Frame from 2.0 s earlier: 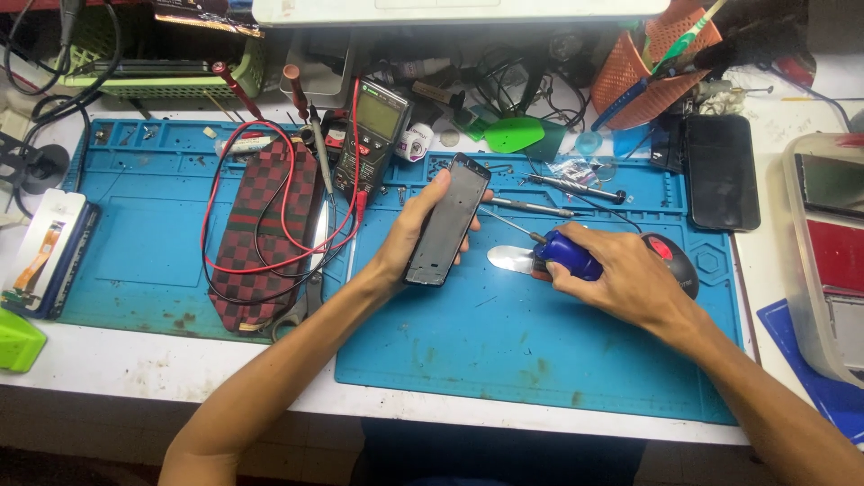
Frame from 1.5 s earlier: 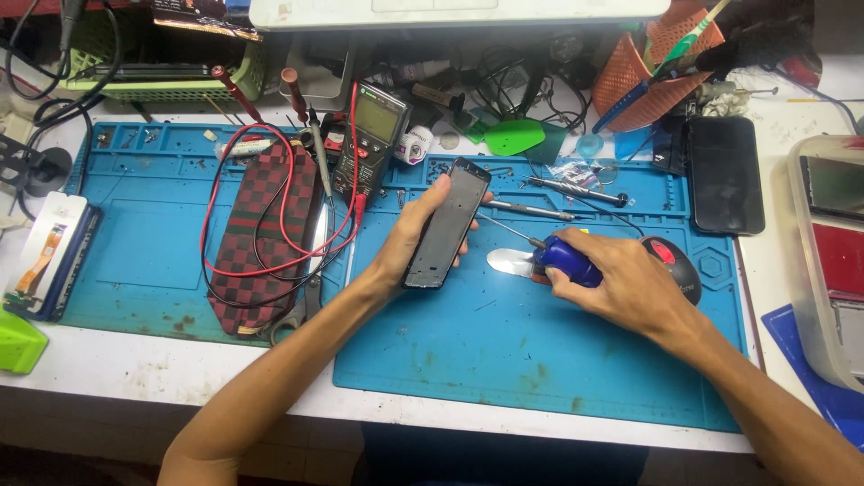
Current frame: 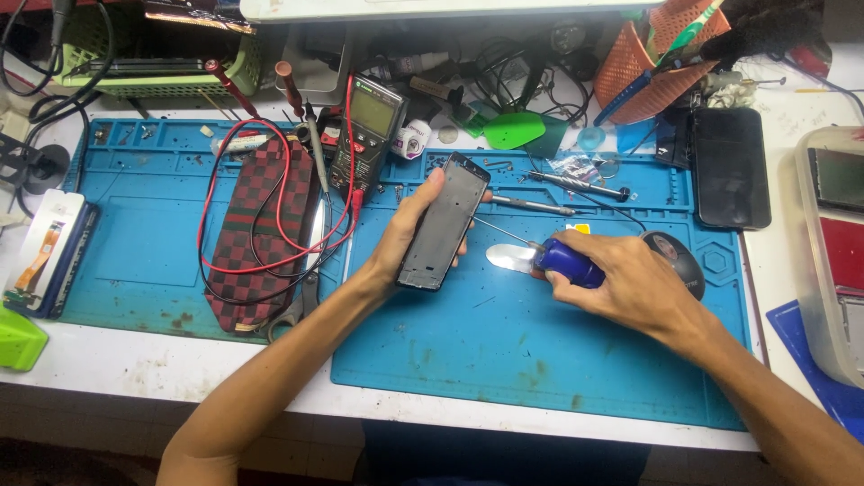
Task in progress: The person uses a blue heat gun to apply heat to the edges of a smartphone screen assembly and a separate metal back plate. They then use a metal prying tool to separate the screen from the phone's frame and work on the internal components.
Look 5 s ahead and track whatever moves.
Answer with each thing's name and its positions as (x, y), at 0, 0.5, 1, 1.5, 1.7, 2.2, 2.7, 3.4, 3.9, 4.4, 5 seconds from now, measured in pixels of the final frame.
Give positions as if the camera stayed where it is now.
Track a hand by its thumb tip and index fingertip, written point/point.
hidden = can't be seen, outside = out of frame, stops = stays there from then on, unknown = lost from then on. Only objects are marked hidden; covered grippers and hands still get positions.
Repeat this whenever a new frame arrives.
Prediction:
black and grey smartphone frame: (443, 221) (444, 221) (443, 221) (441, 204) (445, 203) (452, 206) (460, 199) (454, 191) (448, 210) stops
blue handheld tool with thin metal tip: (570, 263) (569, 263) (569, 262) (576, 246) (571, 253) (571, 254) (572, 251) (577, 249) (576, 251) (574, 258) (574, 261)
left hand: (434, 168)/(483, 205) (433, 168)/(485, 199) (436, 167)/(484, 207) (415, 156)/(470, 181) (423, 163)/(474, 182) (432, 163)/(487, 199) (443, 155)/(492, 185) (432, 149)/(485, 175) (425, 181)/(475, 194) (436, 180)/(487, 203) (433, 177)/(487, 201)
right hand: (547, 280)/(549, 240) (546, 280)/(549, 238) (544, 279)/(546, 240) (556, 258)/(564, 222) (549, 267)/(556, 229) (547, 267)/(557, 230) (551, 265)/(563, 229) (554, 261)/(567, 225) (553, 265)/(563, 230) (550, 270)/(562, 234) (551, 277)/(561, 240)

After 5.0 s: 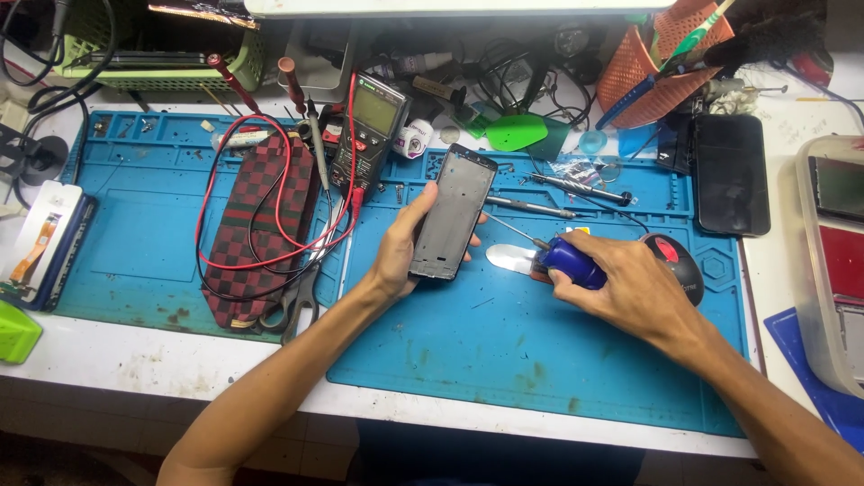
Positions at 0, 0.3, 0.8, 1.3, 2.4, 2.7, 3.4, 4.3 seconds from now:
left hand: (434, 176)/(487, 202) (433, 178)/(482, 197) (430, 178)/(482, 193) (429, 181)/(481, 198) (426, 176)/(474, 189) stops
right hand: (549, 279)/(560, 243) (549, 281)/(557, 244) (549, 281)/(556, 244) (552, 283)/(559, 246) (544, 294)/(549, 254) (545, 293)/(549, 253) (542, 300)/(544, 260) (542, 300)/(544, 259)

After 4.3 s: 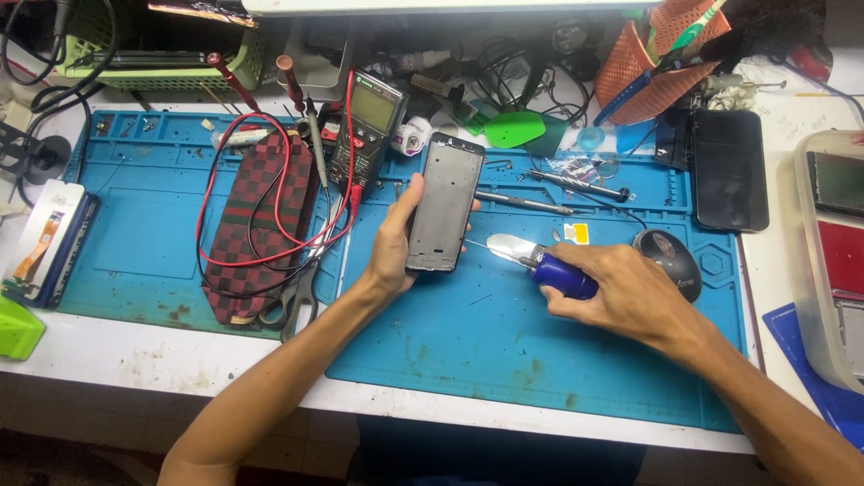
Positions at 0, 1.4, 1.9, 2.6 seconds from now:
black and grey smartphone frame: (444, 203) (443, 201) (442, 201) (472, 237)
left hand: (419, 171)/(469, 186) (413, 174)/(466, 181) (413, 172)/(467, 182) (465, 212)/(461, 175)

